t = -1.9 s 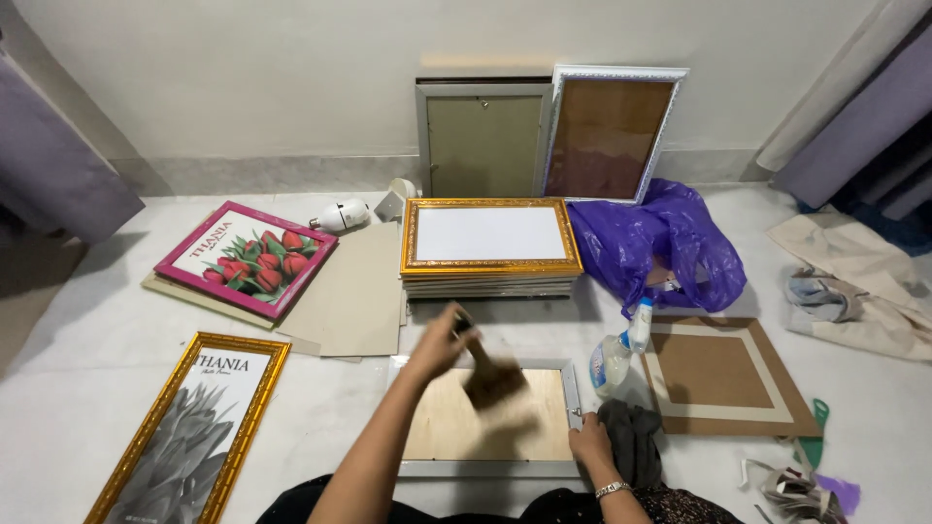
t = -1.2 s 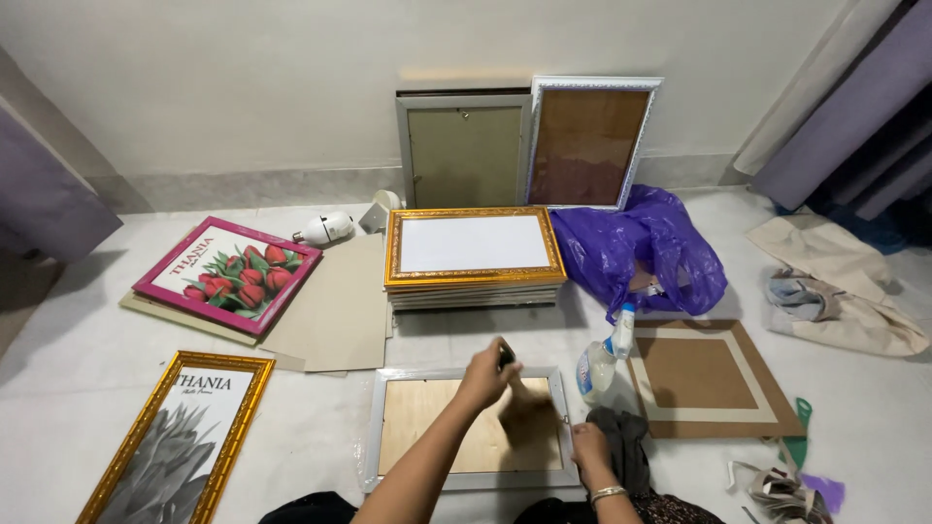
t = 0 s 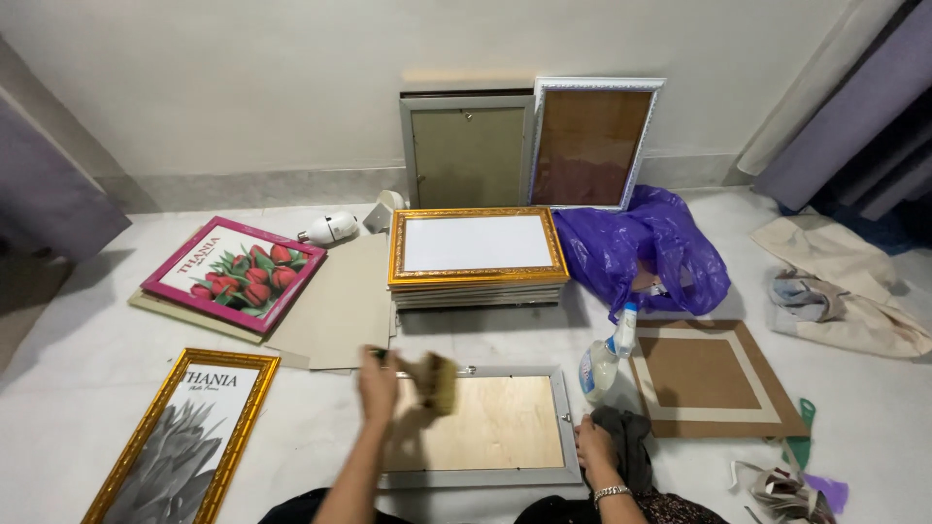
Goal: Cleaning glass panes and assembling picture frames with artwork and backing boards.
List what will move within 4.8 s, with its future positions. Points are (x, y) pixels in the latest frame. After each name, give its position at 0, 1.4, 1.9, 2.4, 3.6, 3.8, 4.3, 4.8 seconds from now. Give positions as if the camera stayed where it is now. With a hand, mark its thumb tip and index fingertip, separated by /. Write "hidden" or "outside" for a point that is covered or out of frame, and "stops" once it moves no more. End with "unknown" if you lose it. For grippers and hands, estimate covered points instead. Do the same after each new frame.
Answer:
wide wooden paintbrush: (422, 377) (492, 473) (266, 431) (312, 420) (307, 434) stops
left hand: (396, 353)/(385, 350) (479, 438)/(470, 433) (239, 429)/(231, 440) (293, 450)/(287, 469) (402, 468)/(388, 463) (403, 469)/(387, 461) (402, 469)/(390, 468) (408, 475)/(391, 462)
right hand: (586, 415)/(571, 431) (573, 425)/(578, 435) (567, 430)/(574, 436) (569, 431)/(573, 422) (579, 455)/(567, 449) (574, 452)/(561, 451) (572, 449)/(573, 460) (574, 446)/(570, 454)

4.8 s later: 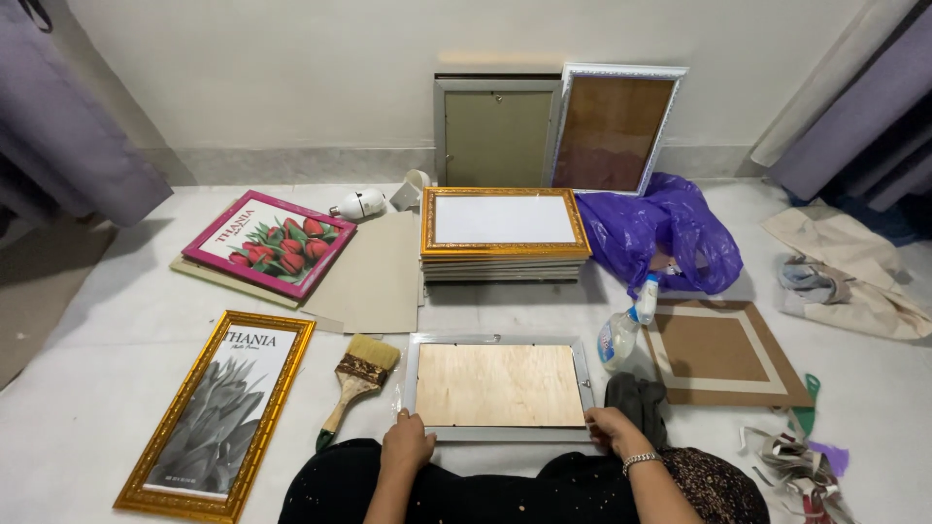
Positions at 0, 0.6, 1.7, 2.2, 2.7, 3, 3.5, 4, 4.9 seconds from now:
light plywood backing board: (498, 384) (498, 383) (433, 358) (351, 359) stops
clear plastic film piece: hidden hidden hidden (472, 380) (472, 380) (485, 381) (491, 382) (490, 378) (497, 361)
clear spray bottle: (623, 333) (623, 333) (623, 333) (623, 333) (623, 333) (623, 333) (623, 333) (624, 333) (604, 289)
left hand: (431, 436)/(414, 424) (431, 440)/(412, 415) (367, 401)/(368, 401) (323, 418)/(328, 420) (453, 402)/(447, 383) (475, 429)/(473, 396) (497, 432)/(499, 393) (485, 432)/(470, 396) (490, 421)/(477, 394)
right hand: (587, 415)/(584, 422) (580, 400)/(576, 416) (594, 372)/(567, 383) (587, 386)/(576, 397) (567, 407)/(567, 403) (563, 408)/(561, 403) (516, 449)/(507, 422) (612, 350)/(640, 341) (603, 308)/(627, 305)

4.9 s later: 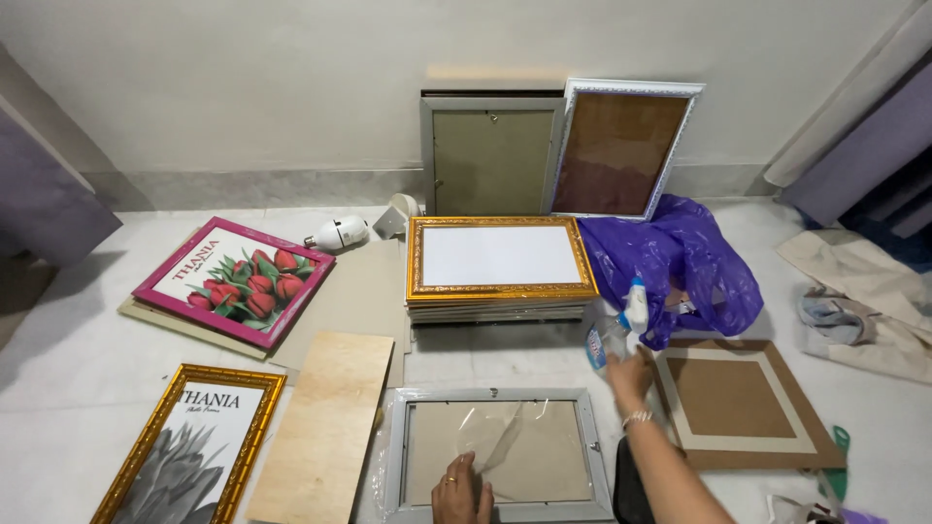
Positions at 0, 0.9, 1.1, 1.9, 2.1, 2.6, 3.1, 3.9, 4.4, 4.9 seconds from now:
beige cardboard sheet: (495, 450) (495, 450) (495, 450) (495, 450) (495, 450) (495, 450) (495, 450) (493, 444) (507, 438) (343, 416)
clear plastic film piece: (495, 434) (646, 458) (697, 456) (721, 498) (721, 498) hidden hidden hidden hidden hidden
left hand: (488, 489)/(472, 457) (455, 491)/(436, 458) (411, 493)/(399, 470) (414, 488)/(399, 466) (413, 492)/(401, 474) (407, 494)/(406, 487) (409, 494)/(408, 491) (408, 496)/(410, 492) (415, 458)/(397, 454) (288, 498)/(274, 484)
right hand: (611, 354)/(637, 350) (673, 435)/(672, 424) (663, 421)/(684, 400) (597, 453)/(613, 434) (584, 457)/(579, 441) (596, 473)/(580, 467) (598, 476)/(577, 463) (573, 453)/(569, 458) (595, 457)/(593, 440) (573, 458)/(568, 450)

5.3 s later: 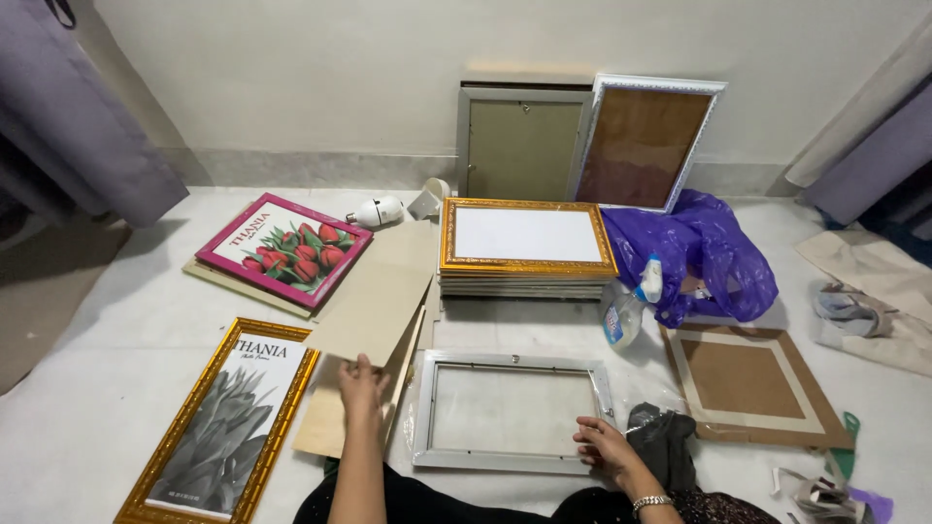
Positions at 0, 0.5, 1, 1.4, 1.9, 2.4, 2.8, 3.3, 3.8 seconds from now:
wide wooden paintbrush: hidden hidden hidden (379, 389) (378, 390) (518, 400) (544, 396) (515, 380) (401, 375)
light plywood backing board: (332, 410) (332, 410) (332, 410) (334, 360) stops
beige cardboard sheet: (374, 303) (385, 284) stops
left hand: (362, 356)/(348, 361) (403, 419)/(400, 415) (406, 430)/(408, 434) (365, 416)/(346, 406) (371, 412)/(357, 402) (489, 381)/(487, 374) (510, 376)/(507, 375) (502, 363)/(501, 357) (413, 365)/(402, 362)
right hand: (582, 427)/(577, 422) (593, 428)/(585, 424) (590, 430)/(581, 431) (593, 434)/(582, 435) (586, 430)/(576, 431) (633, 413)/(622, 412) (607, 420)/(598, 417) stops

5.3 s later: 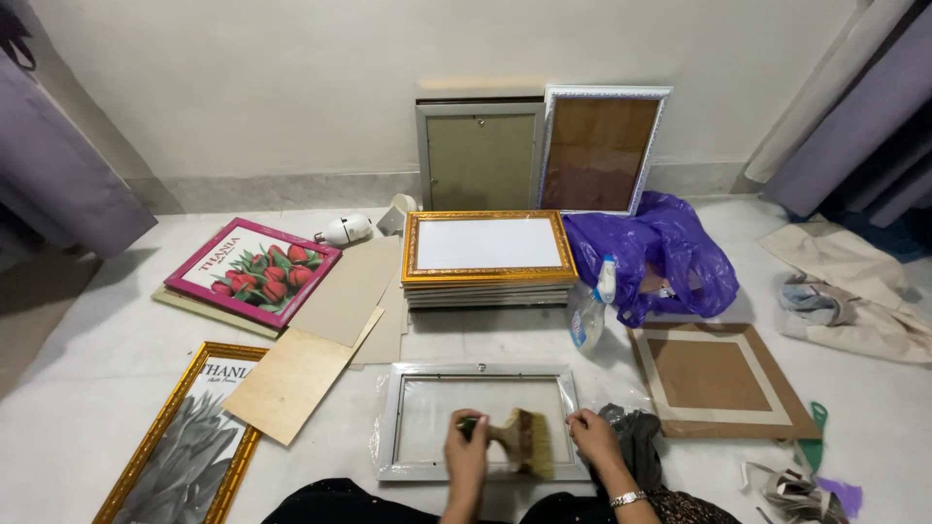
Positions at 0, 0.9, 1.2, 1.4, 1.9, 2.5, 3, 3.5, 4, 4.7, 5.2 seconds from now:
wide wooden paintbrush: (511, 440) (533, 401) (423, 395) (376, 398) (522, 434) (365, 400) (523, 412) (421, 388) (450, 438) (533, 426) (518, 385)
left hand: (485, 422)/(483, 416) (509, 385)/(508, 379) (418, 379)/(412, 376) (383, 405)/(379, 386) (494, 418)/(491, 416) (379, 404)/(372, 392) (497, 399)/(494, 395) (424, 387)/(418, 378) (433, 425)/(427, 414) (505, 392)/(503, 389) (493, 373)/(490, 369)

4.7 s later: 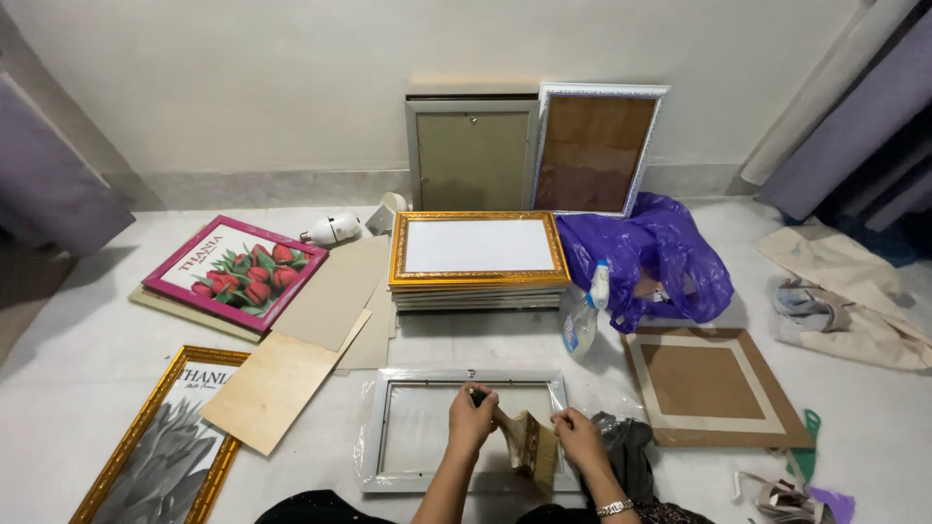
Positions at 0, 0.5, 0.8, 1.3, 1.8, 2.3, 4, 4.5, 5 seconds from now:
wide wooden paintbrush: (520, 434) (505, 391) (358, 386) (498, 445) (358, 425) (298, 415) (310, 407) stops
left hand: (491, 398)/(490, 395) (479, 378)/(477, 374) (367, 382)/(360, 376) (465, 429)/(461, 424) (352, 420)/(350, 412) (282, 416)/(276, 415) unknown

